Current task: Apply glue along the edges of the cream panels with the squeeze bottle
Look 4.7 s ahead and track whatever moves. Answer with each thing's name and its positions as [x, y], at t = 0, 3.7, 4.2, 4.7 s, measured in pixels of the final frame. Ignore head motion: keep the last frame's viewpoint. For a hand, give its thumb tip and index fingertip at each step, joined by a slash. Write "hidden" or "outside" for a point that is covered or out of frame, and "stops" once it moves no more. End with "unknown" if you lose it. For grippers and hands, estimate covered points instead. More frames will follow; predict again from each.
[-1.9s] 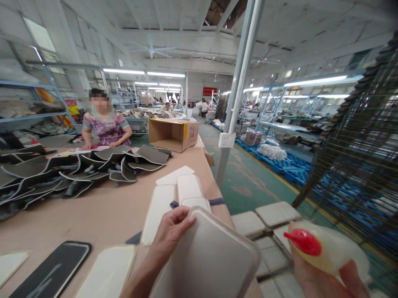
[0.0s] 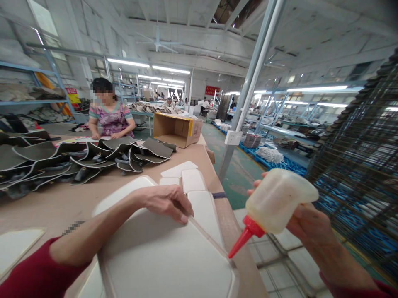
cream rounded rectangular panel: [167, 257] [164, 234] [161, 224] [161, 221]
left hand: [189, 226]/[190, 231] [171, 194]/[171, 200] [168, 191]/[171, 195] [166, 185]/[170, 187]

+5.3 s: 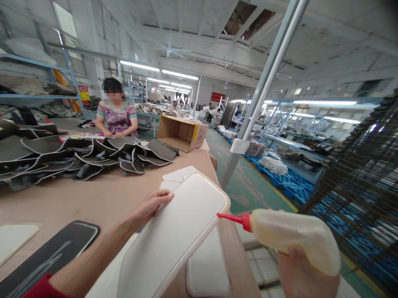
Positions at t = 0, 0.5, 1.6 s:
cream rounded rectangular panel: [172, 233] [176, 239] [169, 251]
glue squeeze bottle with red nozzle: [289, 233] [273, 228] [264, 229]
right hand: [289, 236]/[305, 223] [274, 232]/[284, 217] [266, 232]/[270, 219]

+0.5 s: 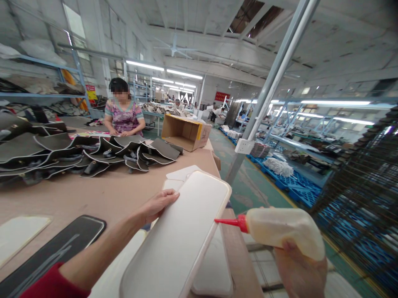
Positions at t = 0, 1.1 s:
cream rounded rectangular panel: [180, 236] [173, 247]
glue squeeze bottle with red nozzle: [280, 229] [270, 230]
right hand: [281, 233]/[292, 218] [272, 232]/[277, 220]

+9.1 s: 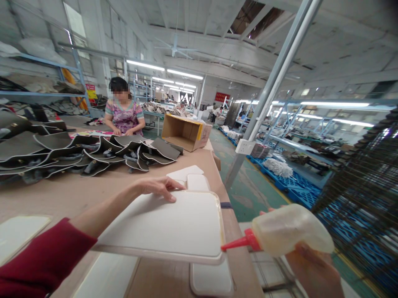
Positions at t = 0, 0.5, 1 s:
glue squeeze bottle with red nozzle: [287, 230] [291, 240] [291, 242]
right hand: [292, 239]/[283, 212] [291, 242]/[296, 225] [289, 244]/[308, 232]

